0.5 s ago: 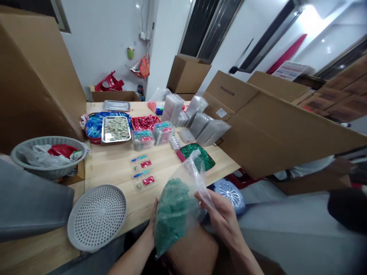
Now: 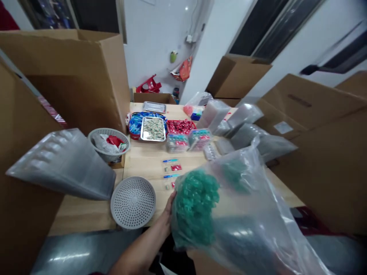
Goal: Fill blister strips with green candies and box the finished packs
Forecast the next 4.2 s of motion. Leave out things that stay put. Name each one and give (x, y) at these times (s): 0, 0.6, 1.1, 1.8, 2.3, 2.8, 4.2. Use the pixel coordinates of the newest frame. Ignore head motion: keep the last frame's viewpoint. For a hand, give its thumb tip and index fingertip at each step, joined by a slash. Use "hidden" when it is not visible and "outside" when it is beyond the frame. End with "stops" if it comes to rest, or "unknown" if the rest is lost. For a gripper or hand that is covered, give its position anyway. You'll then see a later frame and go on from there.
clear plastic candy bag: (229, 206) (133, 217) (130, 241) (116, 248) (112, 251) (108, 256) (101, 270)
left hand: (175, 190)/(190, 196) (103, 243)/(108, 240) outside outside outside outside outside

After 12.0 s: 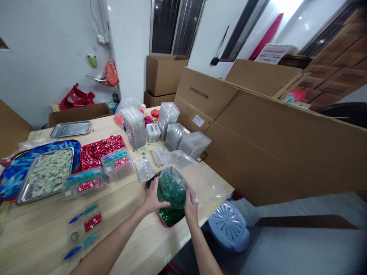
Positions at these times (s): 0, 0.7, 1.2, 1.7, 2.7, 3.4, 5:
clear plastic candy bag: (183, 185) (196, 177) (201, 168) (213, 155) (206, 180) (209, 189) (209, 189)
handful of green candies: hidden hidden hidden hidden hidden (174, 204) (94, 246)
left hand: (170, 202)/(158, 175) (179, 213)/(161, 187) (175, 213)/(158, 187) (173, 210)/(158, 185) (171, 207)/(163, 179) (171, 205)/(163, 179) (94, 256)/(87, 237)
right hand: (188, 189)/(186, 183) (196, 188)/(192, 182) (203, 181)/(200, 179) (215, 172)/(211, 171) (229, 186)/(221, 187) (181, 214)/(182, 200) (99, 246)/(83, 238)

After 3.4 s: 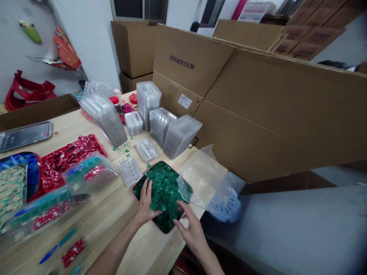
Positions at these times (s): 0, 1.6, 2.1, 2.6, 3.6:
handful of green candies: (167, 209) outside hidden hidden hidden
left hand: (164, 210)/(150, 182) outside unknown
right hand: (177, 219)/(176, 202) outside outside (162, 210)/(159, 192) (166, 193)/(159, 188)

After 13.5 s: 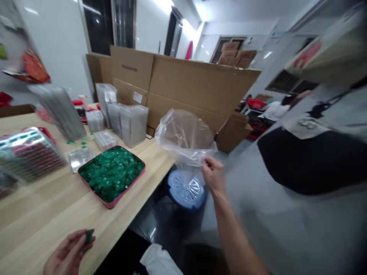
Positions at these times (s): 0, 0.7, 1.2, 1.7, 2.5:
clear plastic candy bag: (185, 141) (165, 212) hidden hidden hidden
single green candy: (89, 236) (92, 239) (93, 221) (83, 172) hidden
left hand: (88, 237)/(87, 233) (93, 239)/(88, 238) (98, 220)/(91, 220) (89, 173)/(84, 170) (80, 188)/(81, 184)
right hand: (204, 161)/(200, 164) (180, 214)/(179, 215) unknown

